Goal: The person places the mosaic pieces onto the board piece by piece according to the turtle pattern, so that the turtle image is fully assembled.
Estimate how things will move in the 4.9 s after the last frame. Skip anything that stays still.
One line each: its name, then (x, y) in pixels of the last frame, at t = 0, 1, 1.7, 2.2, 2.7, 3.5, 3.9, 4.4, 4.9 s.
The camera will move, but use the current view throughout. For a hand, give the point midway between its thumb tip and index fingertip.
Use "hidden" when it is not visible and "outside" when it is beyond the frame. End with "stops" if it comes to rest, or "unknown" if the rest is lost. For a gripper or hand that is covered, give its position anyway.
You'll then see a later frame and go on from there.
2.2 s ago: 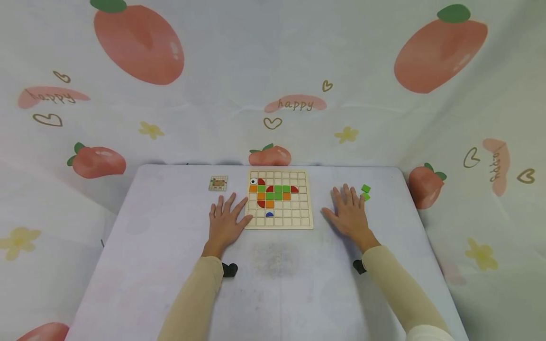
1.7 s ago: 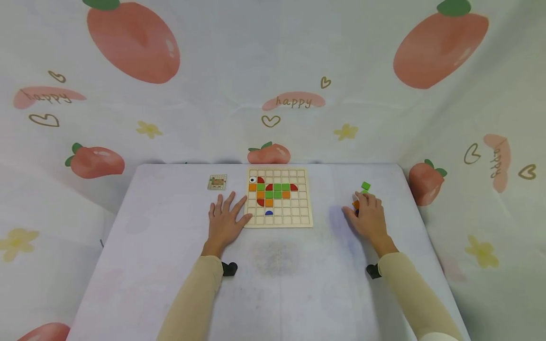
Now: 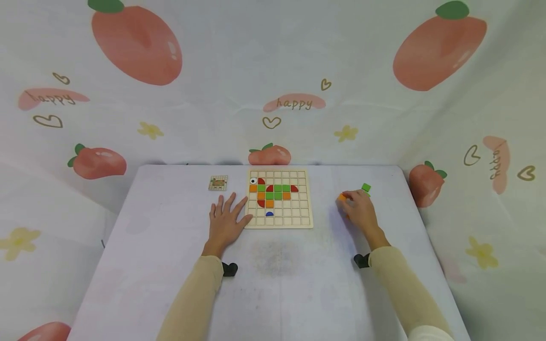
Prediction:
orange square tile: (342, 198) (299, 197) stops
right hand: (341, 199) (296, 198) (291, 197) (291, 196) (297, 193) (330, 199) (351, 204) (360, 209) (360, 215)

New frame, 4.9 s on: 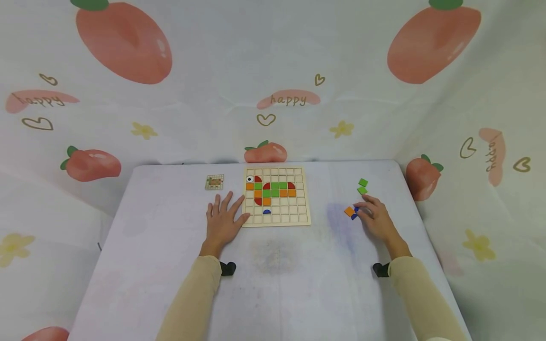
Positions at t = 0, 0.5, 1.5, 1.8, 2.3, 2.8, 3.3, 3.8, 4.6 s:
blue semicircle tile: (357, 209) (359, 208) (331, 195) (314, 193) (301, 191) stops
right hand: (357, 211) (361, 209) (330, 195) (312, 193) (301, 192) (299, 195) (300, 191) (307, 189) (335, 201)

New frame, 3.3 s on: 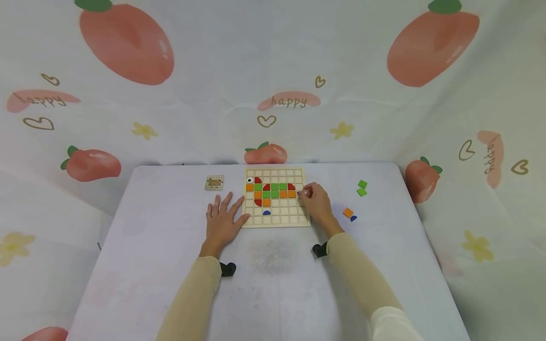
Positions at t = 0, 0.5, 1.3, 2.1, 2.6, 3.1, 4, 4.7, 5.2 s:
orange square tile: (348, 212) (348, 212) hidden (347, 212) (336, 207) (313, 202) (291, 201) stops
right hand: (299, 192) (307, 190) (334, 202) (346, 214) (334, 209) (310, 204) (288, 201) (296, 196) (315, 192)

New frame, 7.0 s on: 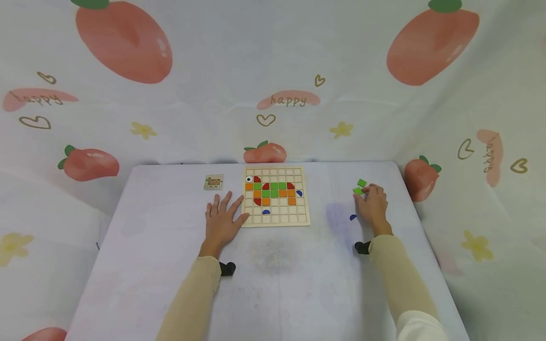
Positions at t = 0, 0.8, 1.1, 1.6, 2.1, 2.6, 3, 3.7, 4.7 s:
green square tile: (357, 191) (343, 192) (325, 192) (308, 194) (290, 198) (284, 200) stops
right hand: (359, 194) (343, 194) (326, 194) (307, 195) (288, 199) (282, 202) (281, 202) (285, 200) (318, 185)

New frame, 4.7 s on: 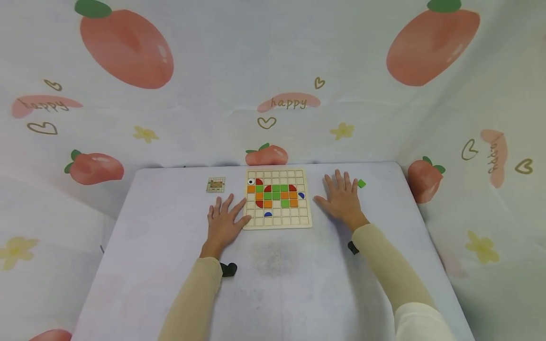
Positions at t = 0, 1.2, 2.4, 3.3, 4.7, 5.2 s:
green square tile: (361, 183) (361, 183) (347, 181) (306, 190) (277, 203) (277, 204)
right hand: (320, 187) (359, 183) (348, 181) (304, 191) (272, 205) (272, 205)

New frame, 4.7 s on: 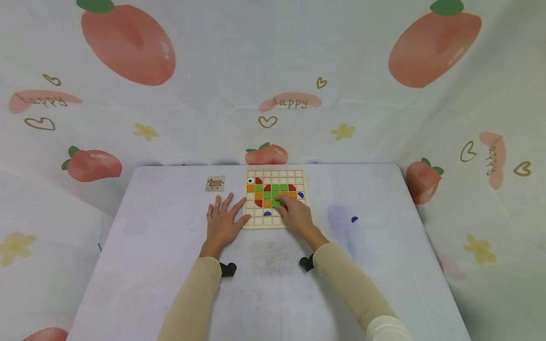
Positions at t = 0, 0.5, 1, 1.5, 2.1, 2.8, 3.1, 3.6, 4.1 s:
blue semicircle tile: (354, 219) (354, 219) (354, 219) (354, 219) (354, 219) (354, 219) (353, 218) (343, 213) (311, 211)
right hand: (272, 204) (272, 204) (281, 201) (295, 201) (337, 210) (356, 219) (355, 221) (343, 217) (308, 214)

